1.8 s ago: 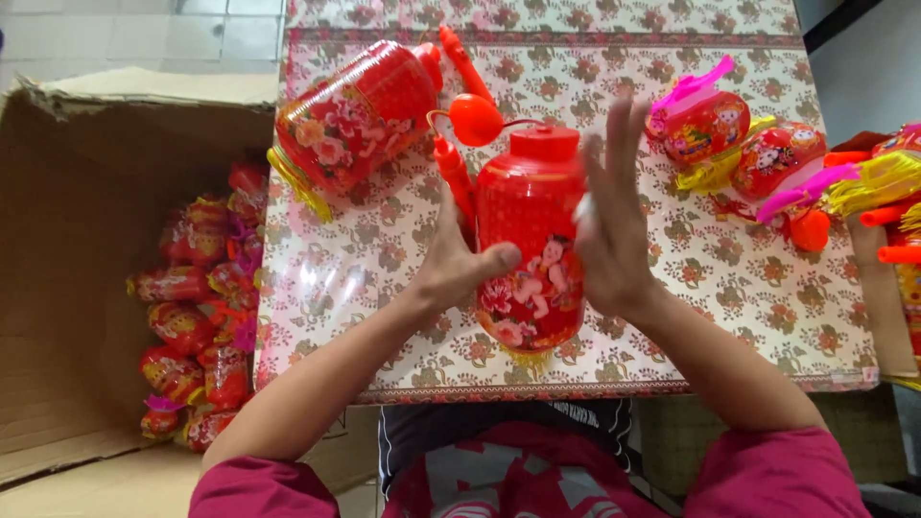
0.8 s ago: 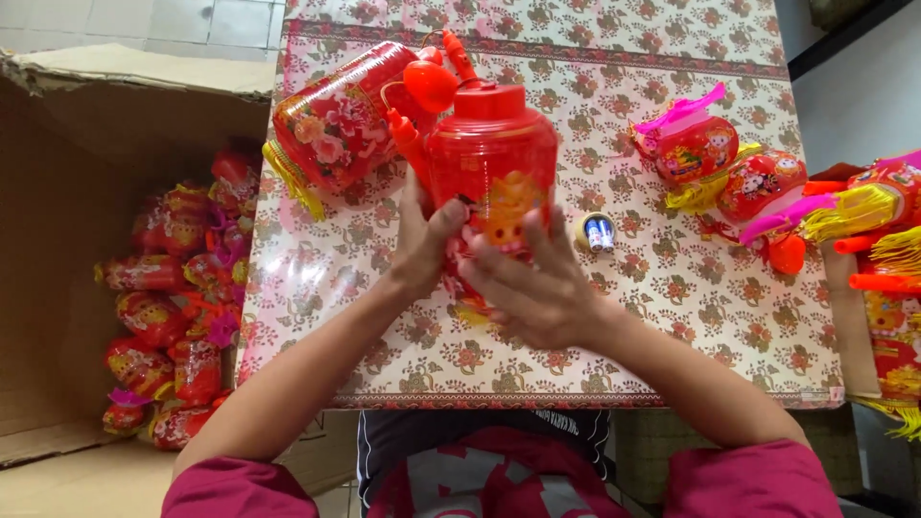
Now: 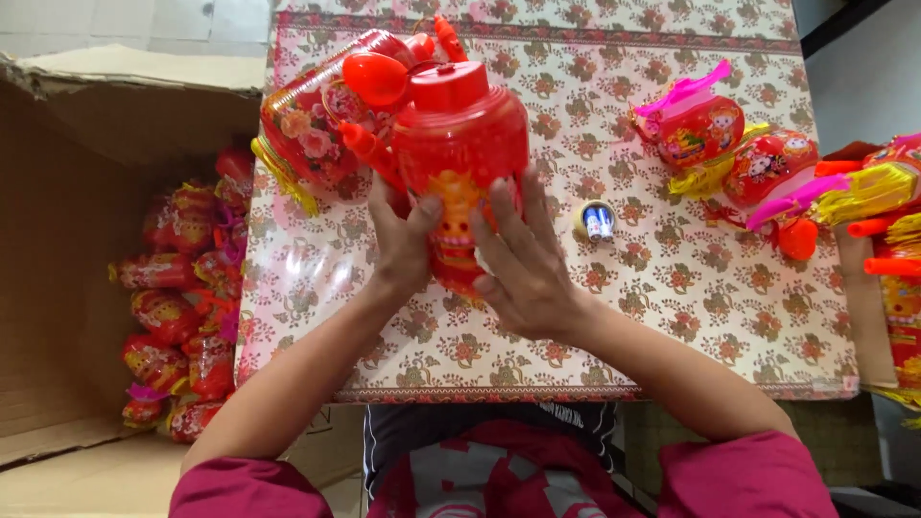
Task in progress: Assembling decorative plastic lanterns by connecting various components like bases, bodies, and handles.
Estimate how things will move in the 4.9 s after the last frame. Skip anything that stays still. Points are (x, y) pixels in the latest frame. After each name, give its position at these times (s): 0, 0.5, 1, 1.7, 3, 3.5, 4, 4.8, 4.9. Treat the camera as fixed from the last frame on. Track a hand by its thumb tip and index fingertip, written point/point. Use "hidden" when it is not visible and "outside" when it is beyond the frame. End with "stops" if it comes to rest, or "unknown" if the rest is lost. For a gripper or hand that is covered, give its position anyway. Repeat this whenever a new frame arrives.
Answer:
large red plastic lantern with handle: (460, 176) (535, 235) (530, 247) (518, 219) (494, 184) (551, 213) (558, 248) (521, 197) (527, 206)
small white wiping cloth: hidden (617, 172) (614, 209) (581, 218) (548, 250) (617, 196) (630, 171) (562, 240) (533, 261)
left hand: (461, 187)/(438, 151) (511, 241)/(507, 194) (493, 232)/(517, 197) (488, 220)/(482, 225) (457, 177)/(489, 175) (532, 261)/(524, 230) (539, 245)/(535, 248) (509, 209)/(507, 188) (514, 210)/(509, 200)
right hand: (489, 264)/(499, 185) (522, 260)/(531, 167) (604, 232)/(615, 129) (570, 256)/(548, 174) (554, 264)/(543, 181) (603, 203)/(647, 125) (593, 201)/(543, 151) (556, 257)/(569, 172) (524, 299)/(505, 224)

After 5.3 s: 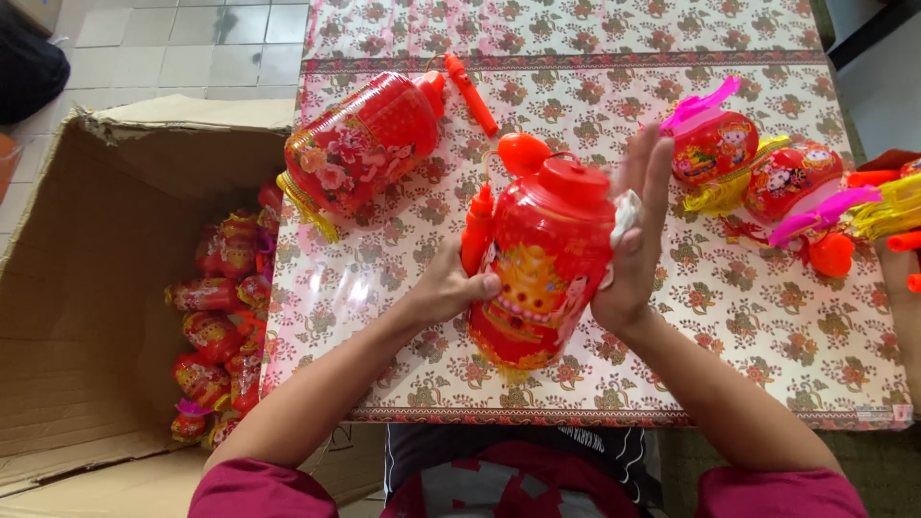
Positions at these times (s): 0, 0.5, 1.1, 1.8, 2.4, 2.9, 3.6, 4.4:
large red plastic lantern with handle: (544, 266) (510, 208) (475, 199) (534, 240) (555, 251) (549, 242) (486, 212) (543, 241)
small white wiping cloth: (625, 217) (552, 255) (540, 234) (612, 215) (634, 196) (563, 267) (556, 278) (615, 270)
left hand: (523, 276)/(531, 256) (475, 224)/(492, 208) (462, 216)/(466, 207) (511, 276)/(514, 214) (537, 301)/(521, 232) (541, 304)/(500, 204) (445, 225)/(467, 220) (522, 293)/(512, 266)
right hand: (631, 224)/(644, 140) (547, 264)/(573, 187) (536, 255)/(533, 188) (627, 229)/(656, 147) (640, 231)/(637, 150) (562, 284)/(556, 216) (586, 252)/(571, 195) (532, 224)/(515, 235)

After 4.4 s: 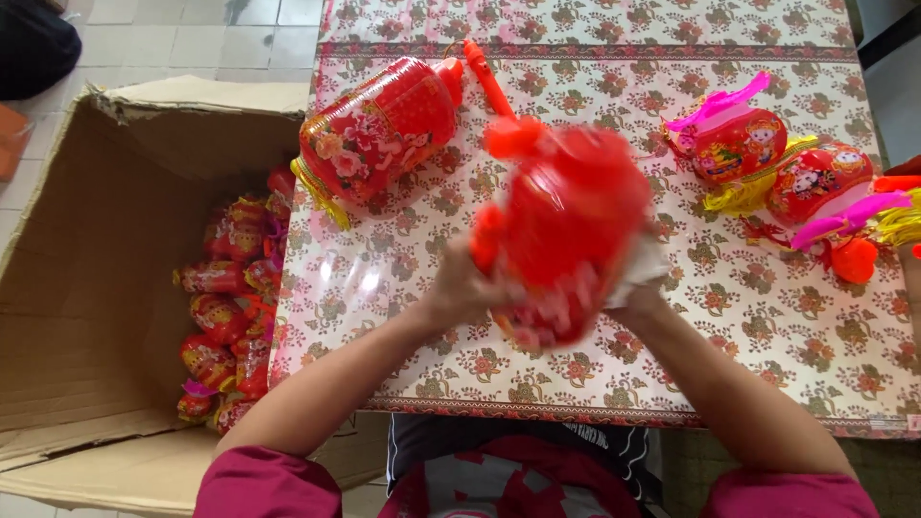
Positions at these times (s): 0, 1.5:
large red plastic lantern with handle: (564, 237) (500, 161)
left hand: (542, 290)/(531, 262) (438, 180)/(456, 172)
right hand: (554, 220)/(535, 230) (552, 260)/(577, 161)

